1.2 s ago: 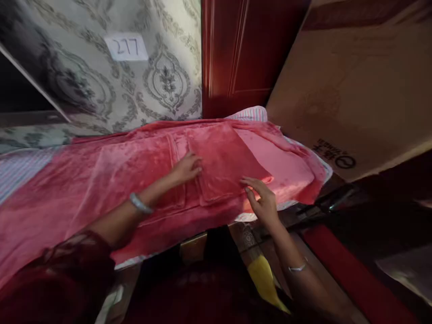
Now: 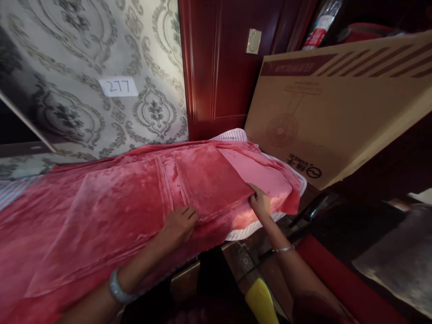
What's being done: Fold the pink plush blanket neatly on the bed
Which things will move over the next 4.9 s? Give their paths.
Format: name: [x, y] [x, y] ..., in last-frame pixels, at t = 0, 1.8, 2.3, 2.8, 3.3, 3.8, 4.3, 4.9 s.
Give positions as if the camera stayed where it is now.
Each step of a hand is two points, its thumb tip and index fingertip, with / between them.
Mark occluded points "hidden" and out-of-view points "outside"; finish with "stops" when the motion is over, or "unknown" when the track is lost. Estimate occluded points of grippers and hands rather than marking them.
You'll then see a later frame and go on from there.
pink plush blanket: [162, 196] [171, 198] stops
right hand: [252, 196]/[246, 184] [252, 198]/[247, 187] [219, 181]/[219, 169] [219, 188]/[218, 176] [219, 187]/[218, 175] [201, 213]/[195, 194] [202, 210]/[197, 194] [183, 222]/[177, 204]

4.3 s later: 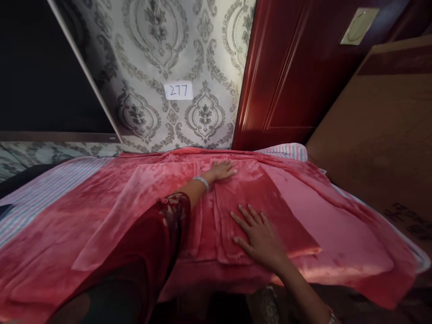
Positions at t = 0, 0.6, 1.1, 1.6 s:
left hand: [235, 171]/[234, 164] [218, 177]/[219, 169] [210, 167]/[211, 159] [201, 176]/[199, 168]
right hand: [233, 237]/[230, 214] [209, 244]/[207, 219] [209, 239]/[205, 216] [175, 251]/[174, 223]

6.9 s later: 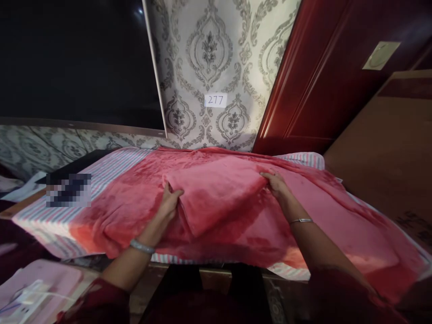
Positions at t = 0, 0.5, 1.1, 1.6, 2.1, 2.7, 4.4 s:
pink plush blanket: [215, 193] [201, 195] [198, 197] [203, 197] [201, 196] [204, 197] [204, 200]
right hand: [258, 172]/[261, 171] [259, 208]/[253, 209] [238, 170]/[239, 167] [236, 167]/[235, 165] [244, 192]/[244, 185] [252, 220]/[260, 197] [237, 167]/[235, 164]

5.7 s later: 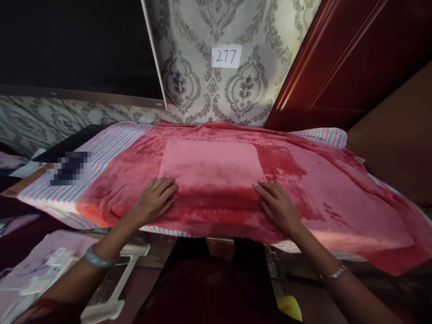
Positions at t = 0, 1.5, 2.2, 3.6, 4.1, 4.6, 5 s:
left hand: [174, 198]/[177, 191] [207, 187]/[208, 168] [213, 165]/[212, 163] [246, 144]/[239, 147] [218, 142]/[210, 145] stops
right hand: [261, 200]/[251, 188] [219, 174]/[223, 159] [224, 184]/[225, 168] [226, 189]/[224, 172] [224, 182]/[221, 173] [205, 190]/[198, 176] [206, 188]/[199, 175]

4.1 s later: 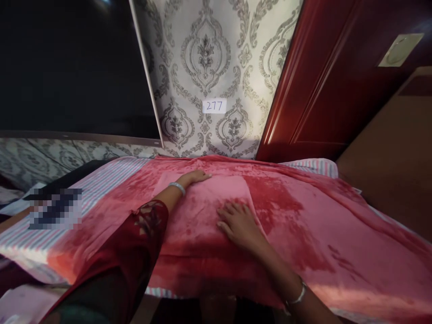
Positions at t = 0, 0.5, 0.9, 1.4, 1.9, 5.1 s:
pink plush blanket: [206, 221] [206, 221] [206, 221] [206, 221] [206, 221] [213, 210]
left hand: [212, 175]/[205, 178] [213, 178]/[208, 179] [212, 178]/[207, 180] [188, 177]/[181, 180] [187, 178]/[183, 181] [176, 192]/[172, 182]
right hand: [216, 221]/[214, 211] [196, 231]/[189, 214] [197, 228]/[191, 213] [174, 221]/[171, 216] [163, 244]/[156, 223] [261, 208]/[259, 202]

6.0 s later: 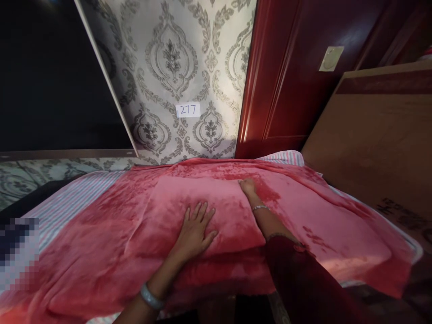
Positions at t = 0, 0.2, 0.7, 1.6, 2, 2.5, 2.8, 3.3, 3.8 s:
left hand: [214, 231]/[215, 210] [214, 230]/[215, 210] [216, 229]/[215, 209] [170, 229]/[168, 212] [177, 225]/[176, 211] [198, 268]/[201, 239] [200, 271]/[202, 241] [197, 268]/[198, 241] [172, 260]/[174, 238]

